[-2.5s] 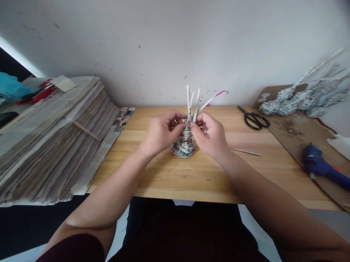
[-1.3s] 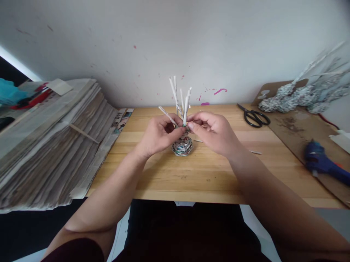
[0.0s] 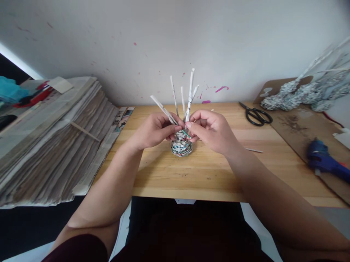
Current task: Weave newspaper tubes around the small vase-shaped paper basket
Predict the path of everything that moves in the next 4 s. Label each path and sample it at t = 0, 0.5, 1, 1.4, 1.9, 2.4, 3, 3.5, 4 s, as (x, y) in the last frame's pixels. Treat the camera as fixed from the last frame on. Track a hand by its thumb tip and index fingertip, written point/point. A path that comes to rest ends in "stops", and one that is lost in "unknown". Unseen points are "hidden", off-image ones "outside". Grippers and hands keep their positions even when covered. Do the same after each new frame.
left hand: (186, 130)/(184, 129) (191, 130)/(185, 130) (187, 129)/(184, 132) (189, 130)/(186, 132) (188, 125)/(183, 129) (183, 126)/(177, 126) (186, 128)/(183, 128) (186, 125)/(184, 127) (179, 119)/(178, 101)
right hand: (183, 125)/(189, 126) (191, 124)/(189, 125) (190, 123)/(189, 123) (188, 129)/(191, 127) (187, 139)/(190, 130) (185, 123)/(189, 123) (186, 126)/(187, 125) stops

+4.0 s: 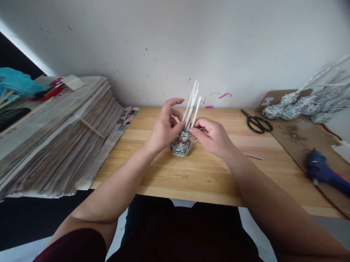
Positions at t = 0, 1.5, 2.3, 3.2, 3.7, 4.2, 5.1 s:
woven paper vase basket: (182, 144) (188, 141) stops
left hand: (184, 122)/(183, 105) (196, 130)/(189, 130) (194, 129)/(190, 130) (191, 128)/(184, 136) (194, 124)/(184, 135) (193, 129)/(189, 134) (194, 132)/(188, 131)
right hand: (188, 129)/(192, 133) (190, 123)/(195, 123) (179, 137)/(184, 130) (180, 139)/(183, 132) (186, 135)/(183, 129) (186, 135)/(185, 130) (189, 131)/(189, 125)

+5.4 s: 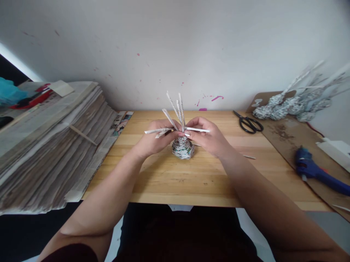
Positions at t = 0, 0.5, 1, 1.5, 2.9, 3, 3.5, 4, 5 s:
left hand: (186, 134)/(181, 135) (192, 143)/(188, 146) (188, 139)/(185, 137) (186, 135)/(185, 137) (183, 128)/(172, 120) (182, 126)/(175, 122) (188, 137)/(182, 131) (190, 134)/(184, 132) (188, 130)/(181, 134)
right hand: (183, 132)/(187, 128) (185, 128)/(192, 130) (190, 128)/(189, 124) (186, 136)/(186, 132) (183, 139)/(185, 138) (183, 138)/(186, 137) (184, 136)/(188, 135) (187, 134)/(189, 131) (188, 131)/(189, 132)

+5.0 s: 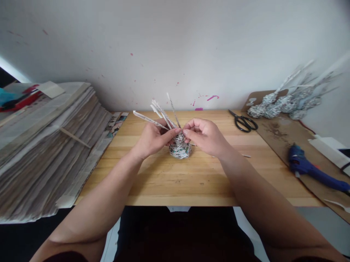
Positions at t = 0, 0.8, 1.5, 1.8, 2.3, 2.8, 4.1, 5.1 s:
blue hot glue gun: (305, 164) (307, 165) (238, 155) (212, 153) (211, 151) (210, 152) (212, 152) (307, 169)
right hand: (184, 131)/(185, 132) (306, 171)/(304, 160) (223, 168)/(227, 185) (207, 164)/(209, 173) (208, 161)/(206, 161) (207, 162)/(205, 160) (210, 161)/(208, 160) (323, 181)/(311, 157)

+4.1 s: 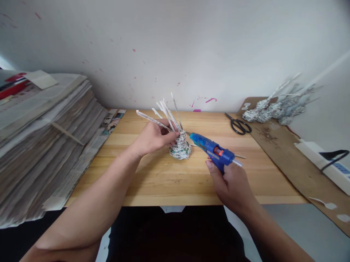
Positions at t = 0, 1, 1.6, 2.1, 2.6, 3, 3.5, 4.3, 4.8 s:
woven paper vase basket: (180, 147) (180, 147) (179, 145) (173, 142) (171, 144) (173, 145) stops
blue hot glue gun: (215, 151) (294, 169) (295, 158) (291, 158) (286, 158) stops
long rolled newspaper tube: (239, 156) (239, 156) (239, 156) (239, 156) (189, 134) (220, 124) (220, 124) (179, 131) (177, 133)
left hand: (181, 136)/(179, 135) (182, 135)/(179, 135) (175, 131)/(173, 133) (171, 128)/(169, 128) (173, 130)/(170, 132) (174, 132)/(173, 133) (175, 134)/(173, 134) (176, 137)/(174, 136) (177, 137)/(175, 137)
right hand: (209, 161)/(207, 160) (306, 179)/(296, 158) (299, 164)/(292, 148) (250, 151)/(247, 150) (191, 133)/(191, 135) (184, 129)/(181, 132) (184, 130)/(180, 129) (183, 135)/(180, 133) (182, 138)/(182, 137)

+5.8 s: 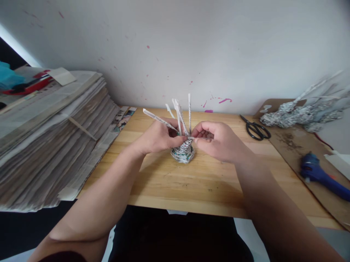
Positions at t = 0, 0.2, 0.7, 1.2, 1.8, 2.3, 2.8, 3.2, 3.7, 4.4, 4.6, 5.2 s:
long rolled newspaper tube: (192, 138) (189, 138) (192, 138) (197, 134) (206, 131) (230, 120) (253, 173) (216, 127) (223, 112) hidden hidden hidden
left hand: (188, 140)/(187, 140) (187, 140)/(187, 139) (188, 141)/(187, 141) (188, 136)/(185, 136) (190, 133)/(186, 135) (188, 132)/(185, 132) (191, 136)/(189, 134) (186, 127)/(182, 129) (189, 133)/(187, 132) (193, 135)/(189, 136) (196, 133)/(189, 132) (197, 135)/(187, 131)
right hand: (196, 142)/(193, 140) (192, 141)/(193, 140) (196, 142)/(195, 142) (202, 128)/(197, 125) (194, 133)/(193, 132) (201, 135)/(199, 140) (191, 130)/(196, 129) (193, 127)/(195, 129) (197, 127)/(194, 130) (191, 127)/(196, 128) (190, 126)/(195, 127) (189, 136)/(193, 124)

